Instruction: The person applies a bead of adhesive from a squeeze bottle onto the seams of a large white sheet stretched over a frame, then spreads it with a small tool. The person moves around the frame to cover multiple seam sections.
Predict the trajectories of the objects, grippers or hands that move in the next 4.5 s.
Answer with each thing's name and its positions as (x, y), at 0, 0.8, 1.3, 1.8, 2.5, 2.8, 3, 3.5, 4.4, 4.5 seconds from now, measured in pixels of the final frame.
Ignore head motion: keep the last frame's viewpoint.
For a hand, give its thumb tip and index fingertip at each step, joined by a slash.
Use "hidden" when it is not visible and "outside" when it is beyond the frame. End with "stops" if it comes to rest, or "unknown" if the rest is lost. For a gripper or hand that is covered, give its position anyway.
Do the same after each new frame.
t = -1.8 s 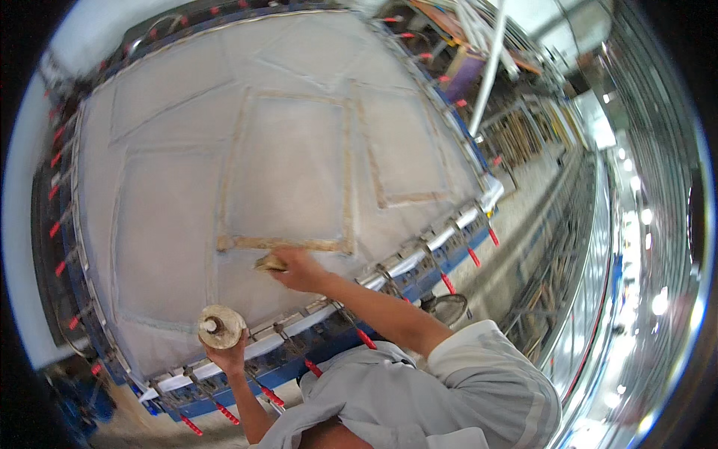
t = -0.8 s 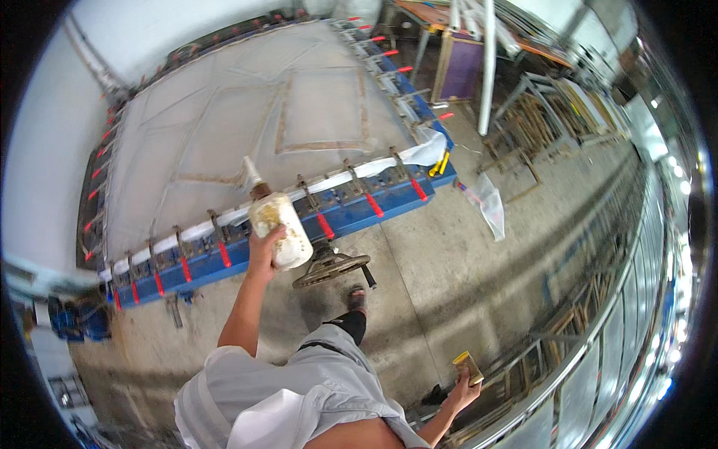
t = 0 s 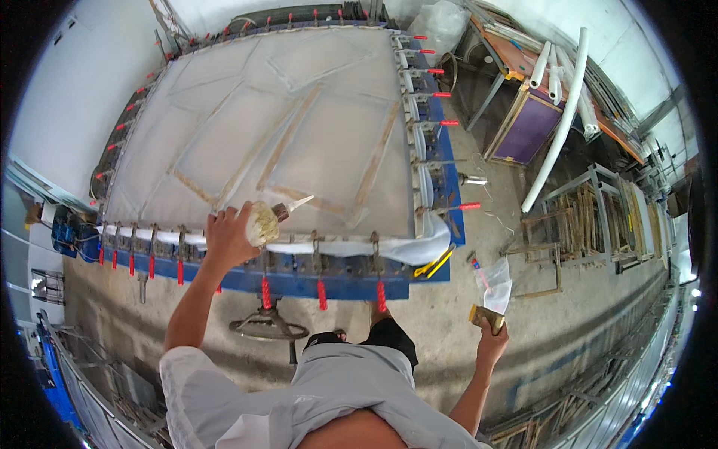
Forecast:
white glue squeeze bottle: (258, 223) (364, 82) (354, 100) (314, 164) (290, 182) (237, 228) (234, 239) (229, 279) (234, 251) (235, 251)
small wooden glue spreader: (487, 319) (481, 288) (488, 251) (400, 179) (356, 222) (388, 173) (403, 114) (398, 113) (386, 164) (379, 178)
left hand: (256, 254)/(248, 204) (359, 86)/(376, 73) (348, 106)/(371, 94) (303, 172)/(325, 148) (291, 204)/(283, 165) (250, 238)/(226, 223) (248, 246)/(221, 236) (240, 284)/(231, 282) (255, 251)/(243, 252) (256, 252)/(243, 252)
right hand: (485, 321)/(490, 320) (480, 287)/(482, 290) (488, 250)/(490, 252) (399, 179)/(402, 178) (361, 231)/(357, 217) (385, 176)/(389, 170) (400, 117)/(404, 112) (398, 114)/(400, 109) (386, 169)/(387, 160) (381, 182)/(382, 172)

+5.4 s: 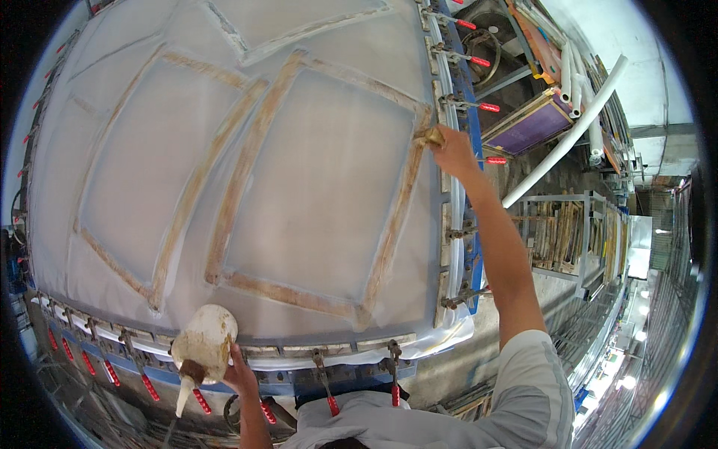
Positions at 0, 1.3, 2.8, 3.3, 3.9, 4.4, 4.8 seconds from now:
white glue squeeze bottle: (203, 346) (197, 324) (198, 326) (198, 330) (197, 328) stops
small wooden glue spreader: (429, 137) (403, 252) (324, 275) (235, 266) (255, 273) (375, 315) (215, 250)
left hand: (230, 344)/(220, 338) (230, 325)/(181, 327) (235, 328)/(184, 326) (235, 329)/(185, 337) stops
right hand: (430, 144)/(433, 131) (396, 259)/(405, 245) (327, 285)/(326, 273) (242, 262)/(223, 264) (263, 267)/(248, 271) (386, 308)/(367, 317) (226, 249)/(209, 247)

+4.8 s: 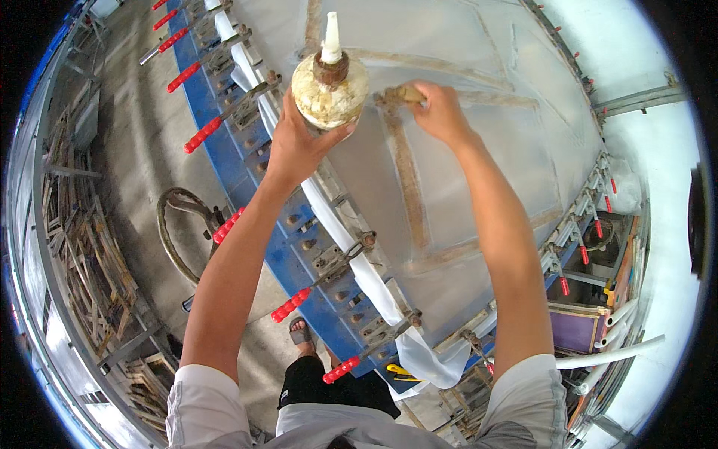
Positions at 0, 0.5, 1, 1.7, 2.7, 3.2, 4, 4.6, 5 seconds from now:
white glue squeeze bottle: (329, 89) (331, 88) (316, 92) (306, 101) (255, 83) (424, 355) (514, 327) (552, 185) (534, 105)
small wooden glue spreader: (404, 95) (428, 218) (444, 284) (508, 238) (449, 448) outside (578, 356) (601, 196) (595, 169)
left hand: (351, 130)/(304, 81) (352, 128)/(304, 81) (339, 124)/(306, 88) (326, 128)/(286, 92) (280, 109)/(252, 69) (432, 371)/(422, 328) (522, 337)/(503, 318) (544, 205)/(558, 160) (532, 115)/(534, 87)
right hand: (411, 105)/(404, 90) (447, 228)/(428, 207) (441, 292)/(446, 280) (503, 248)/(513, 236) (443, 445)/(454, 442) outside (577, 357)/(577, 358) (604, 199)/(600, 194) (598, 170)/(594, 168)

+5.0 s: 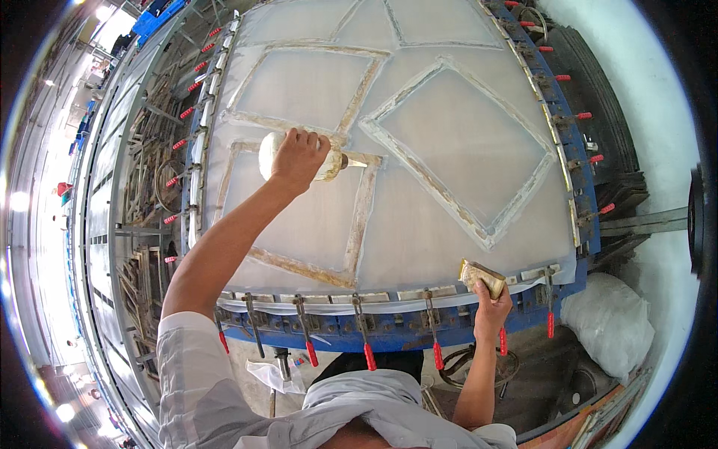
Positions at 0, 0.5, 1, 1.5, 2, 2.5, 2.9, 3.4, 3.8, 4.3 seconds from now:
white glue squeeze bottle: (303, 158) (307, 163) (287, 236) (280, 252) (203, 272) (207, 275) (212, 274) stops
small wooden glue spreader: (482, 278) (463, 249) (393, 224) (372, 242) (363, 275) (383, 176) (382, 155) (367, 238) (372, 214) (368, 263)
left hand: (300, 167)/(318, 141) (303, 172)/(320, 147) (283, 249)/(292, 217) (285, 268)/(274, 234) (222, 276)/(198, 268) (220, 274)/(194, 274) (221, 279)/(200, 274) (226, 277)/(207, 272) stops
right hand: (482, 281)/(484, 277) (462, 253)/(466, 244) (391, 227)/(393, 222) (370, 246)/(374, 242) (365, 281)/(363, 269) (383, 181)/(381, 172) (384, 162)/(382, 152) (373, 239)/(368, 229) (376, 219)/(370, 206) (368, 267)/(364, 255)

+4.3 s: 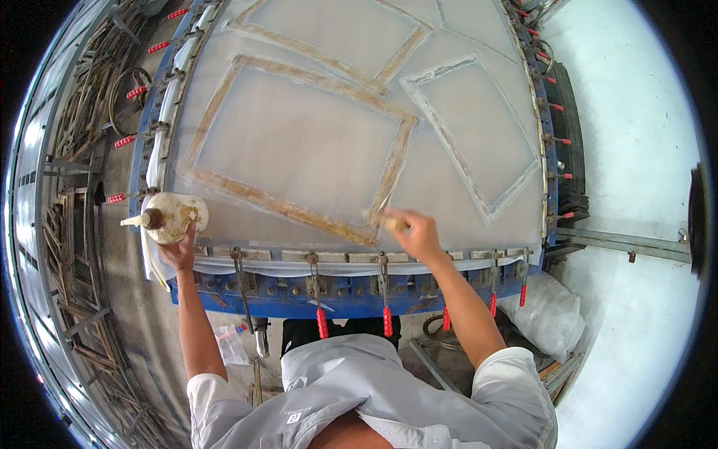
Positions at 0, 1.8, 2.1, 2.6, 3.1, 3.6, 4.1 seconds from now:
white glue squeeze bottle: (173, 218) (178, 213) (176, 210) (175, 210) (177, 216) (175, 231) (173, 257)
small wooden glue spreader: (392, 222) (403, 182) (376, 237) (386, 230) (463, 165) (428, 67) (311, 64)
left hand: (191, 222)/(165, 216) (197, 224)/(164, 217) (197, 219)/(163, 213) (197, 218)/(160, 210) (196, 224)/(166, 218) (194, 240)/(175, 236) (178, 272)/(179, 257)
right hand: (391, 226)/(388, 213) (403, 189)/(401, 174) (383, 245)/(378, 226) (385, 237)/(387, 228) (470, 172)/(465, 168) (433, 68)/(431, 66) (314, 71)/(314, 62)

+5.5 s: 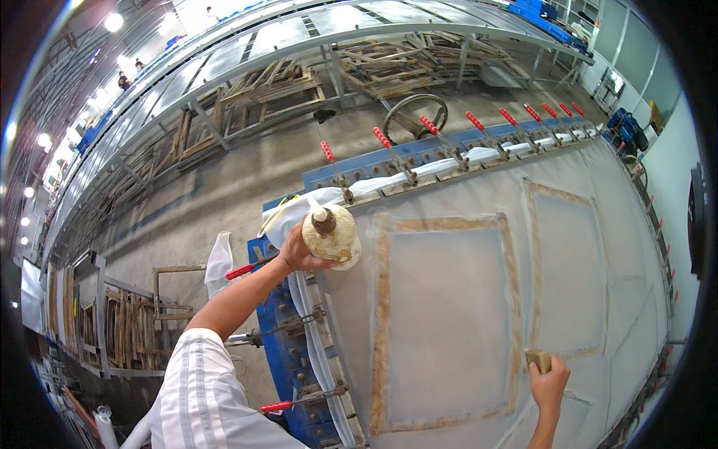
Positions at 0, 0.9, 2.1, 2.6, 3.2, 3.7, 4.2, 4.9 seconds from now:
white glue squeeze bottle: (330, 235) (324, 234) (308, 227) (307, 225) (305, 221) (302, 220) (309, 226) (302, 224)
small wooden glue spreader: (538, 360) (524, 294) (521, 323) (532, 335) (515, 392) (521, 399) (543, 363) (523, 312)
left hand: (335, 265)/(333, 225) (327, 262)/(324, 230) (304, 250)/(301, 227) (303, 248)/(299, 226) (301, 240)/(297, 219) (298, 238)/(294, 217) (305, 247)/(301, 226) (297, 243)/(293, 219)
right hand: (534, 365)/(542, 362) (527, 303)/(525, 290) (532, 331)/(522, 319) (535, 347)/(532, 332) (519, 402)/(519, 386) (523, 409)/(528, 392) (544, 370)/(548, 357) (532, 319)/(521, 302)

